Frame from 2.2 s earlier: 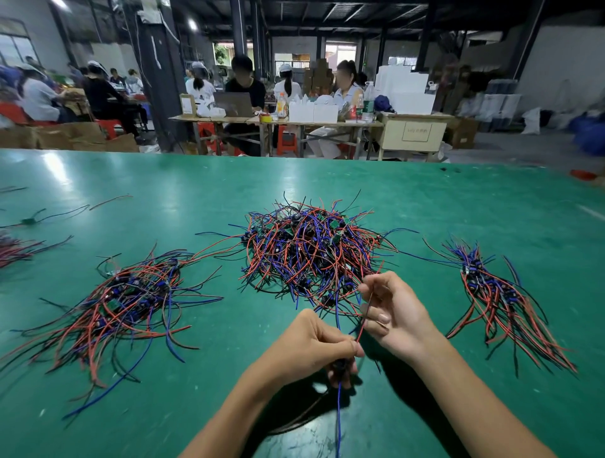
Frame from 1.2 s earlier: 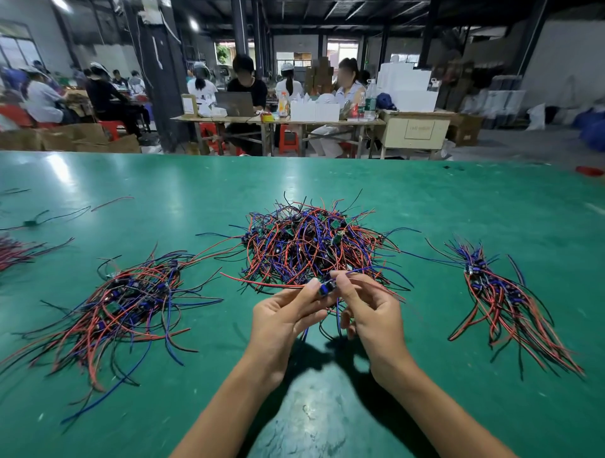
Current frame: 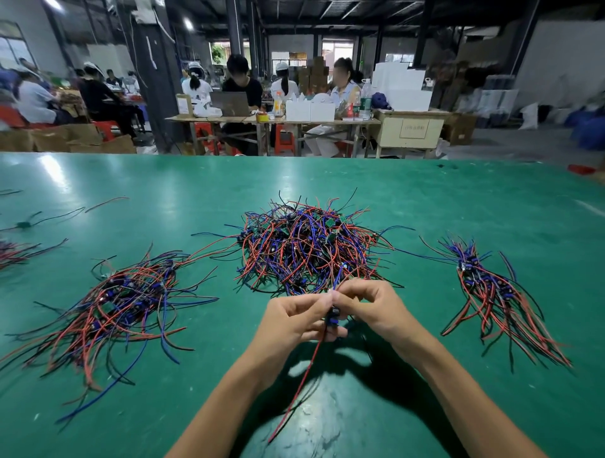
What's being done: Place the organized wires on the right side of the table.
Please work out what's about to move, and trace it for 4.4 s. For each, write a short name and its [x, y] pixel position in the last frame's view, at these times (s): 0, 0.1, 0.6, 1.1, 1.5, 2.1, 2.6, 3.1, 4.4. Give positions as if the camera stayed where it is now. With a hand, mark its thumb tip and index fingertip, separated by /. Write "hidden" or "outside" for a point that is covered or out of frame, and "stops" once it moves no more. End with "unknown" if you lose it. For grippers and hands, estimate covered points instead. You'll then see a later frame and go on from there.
small circuit module with red, black and blue wires: [332, 317] [329, 317] [327, 317] [327, 329] [336, 346] [322, 325] [346, 289] [350, 285] hidden
left hand: [330, 296]/[344, 299] [329, 298]/[341, 300] [329, 299]/[340, 300] [325, 310]/[337, 330] [344, 331]/[353, 343] [329, 305]/[340, 313] [319, 297]/[321, 304] [316, 294]/[315, 310] [321, 302]/[320, 319]
right hand: [328, 292]/[329, 304] [326, 291]/[324, 299] [327, 288]/[309, 293] [326, 297]/[310, 304] [370, 277]/[352, 277] [339, 281]/[327, 281] [375, 263]/[366, 262] [379, 258]/[377, 265] [383, 265]/[385, 273]

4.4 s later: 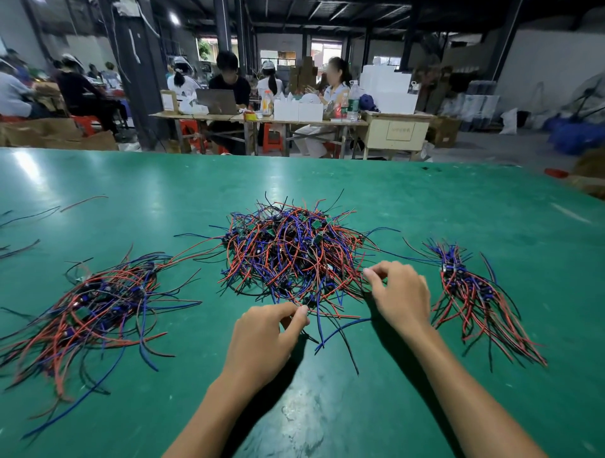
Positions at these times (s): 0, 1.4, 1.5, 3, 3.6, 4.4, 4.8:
small circuit module with red, black and blue wires: hidden [320, 306] [329, 301] [326, 325] [308, 330] [320, 347] [292, 292]
left hand: [306, 305]/[305, 322] [314, 323]/[316, 305] [313, 328]/[318, 308] [323, 311]/[334, 310] [309, 315]/[317, 330] [329, 331]/[337, 339] [285, 286]/[291, 281]
right hand: [368, 268]/[370, 275] [331, 278]/[320, 285] [339, 274]/[329, 283] [325, 290]/[315, 291] [310, 300]/[296, 309] [365, 269]/[346, 268] [293, 319]/[297, 307]

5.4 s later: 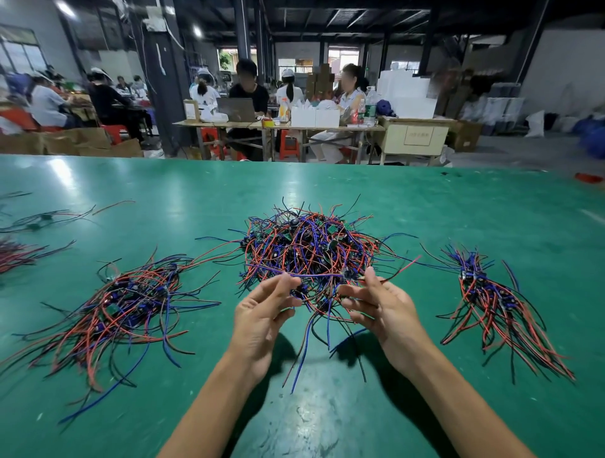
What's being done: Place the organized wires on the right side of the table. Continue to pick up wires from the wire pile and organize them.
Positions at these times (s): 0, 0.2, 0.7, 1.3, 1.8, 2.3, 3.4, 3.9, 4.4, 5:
small circuit module with red, black and blue wires: [352, 278] [357, 279] [342, 327] [321, 337] [318, 342] [325, 362] [332, 304] [334, 298] [346, 295] [387, 259]
left hand: [292, 280]/[296, 281] [243, 267]/[257, 283] [331, 306]/[337, 301] [325, 324]/[332, 323] [326, 326]/[330, 329] [340, 347]/[339, 351] [321, 319]/[320, 312] [313, 313]/[316, 304] [319, 312]/[322, 311] [312, 303]/[314, 299]
right hand: [364, 268]/[357, 282] [377, 267]/[373, 281] [342, 297]/[347, 320] [324, 303]/[312, 302] [326, 308]/[311, 315] [371, 288]/[353, 287] [371, 275]/[364, 270] [369, 275]/[363, 266] [382, 272]/[380, 267] [405, 261]/[403, 257]

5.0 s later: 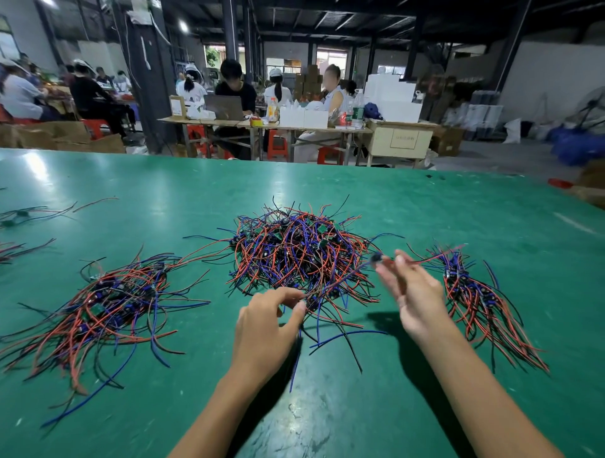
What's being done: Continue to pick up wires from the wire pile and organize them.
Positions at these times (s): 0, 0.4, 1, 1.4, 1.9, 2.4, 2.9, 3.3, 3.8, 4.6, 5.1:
small circuit module with red, black and blue wires: [376, 258] [448, 265] hidden hidden hidden hidden hidden hidden hidden hidden hidden
small circuit module with red, black and blue wires: hidden hidden hidden hidden hidden [300, 305] [319, 280] [341, 280] [341, 304] [313, 332] [325, 360]
left hand: [303, 302]/[304, 297] [296, 305]/[304, 306] [296, 307]/[306, 307] [297, 308]/[306, 309] [298, 305]/[306, 307] [290, 291]/[299, 286] [314, 309]/[306, 291] [321, 316]/[319, 302] [328, 318]/[333, 316] [320, 311]/[330, 319] [338, 339]/[342, 355]
right hand: [393, 260]/[391, 256] [452, 271]/[433, 265] [412, 262]/[435, 263] [373, 243]/[378, 233] [384, 235]/[380, 242] [300, 311]/[303, 306] [322, 284]/[314, 300] [347, 271]/[335, 266] [342, 282]/[331, 276] [317, 295]/[302, 299] [356, 286]/[338, 284]

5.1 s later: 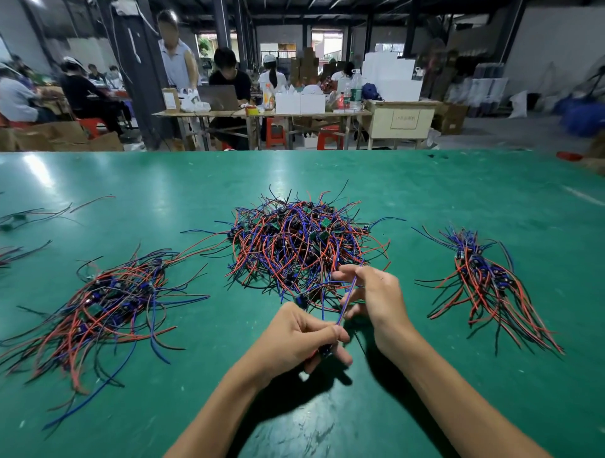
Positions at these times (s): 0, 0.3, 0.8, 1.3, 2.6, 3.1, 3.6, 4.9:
small circuit module with red, black and blue wires: [327, 348] [324, 348] [308, 308] [295, 281] [316, 317] [316, 336] [320, 350] [330, 278]
left hand: [339, 328]/[343, 343] [339, 329]/[346, 346] [309, 284]/[324, 281] [286, 276]/[293, 268] [320, 302]/[333, 299] [331, 316]/[338, 327] [336, 332]/[347, 345] [304, 294]/[303, 289]
right hand: [356, 273]/[337, 271] [369, 263]/[354, 263] [327, 285]/[324, 284] [296, 297]/[306, 294] [317, 286]/[308, 287] [332, 283]/[317, 288] [354, 264]/[337, 267] [361, 254]/[350, 252]

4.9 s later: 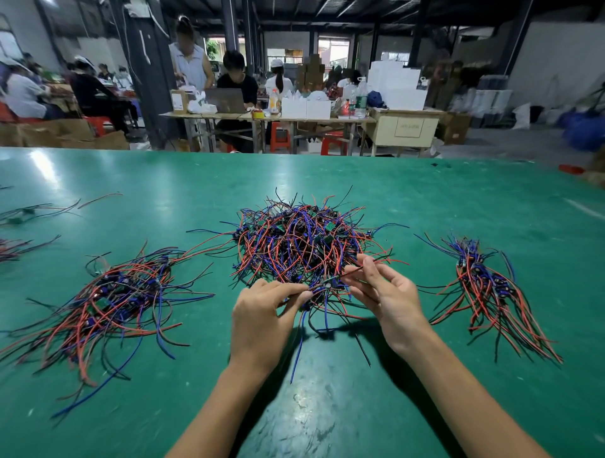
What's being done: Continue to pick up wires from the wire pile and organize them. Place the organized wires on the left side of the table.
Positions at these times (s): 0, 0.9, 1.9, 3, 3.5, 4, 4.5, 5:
small circuit module with red, black and blue wires: [335, 280] [376, 261] [471, 252] hidden hidden hidden hidden hidden
small circuit module with blue and black wires: hidden hidden hidden [383, 251] [274, 207] [142, 353] stops
left hand: [309, 295]/[308, 290] [304, 286]/[301, 291] [284, 290]/[295, 282] [290, 299]/[306, 295] [299, 309]/[313, 305] [269, 305]/[273, 297] [311, 300]/[307, 286] [313, 297]/[308, 281]
right hand: [366, 258]/[355, 256] [387, 251]/[385, 248] [464, 259]/[461, 255] [380, 240]/[381, 235] [268, 215]/[273, 201] [272, 254]/[260, 251] [325, 285]/[323, 281] [345, 275]/[342, 274]

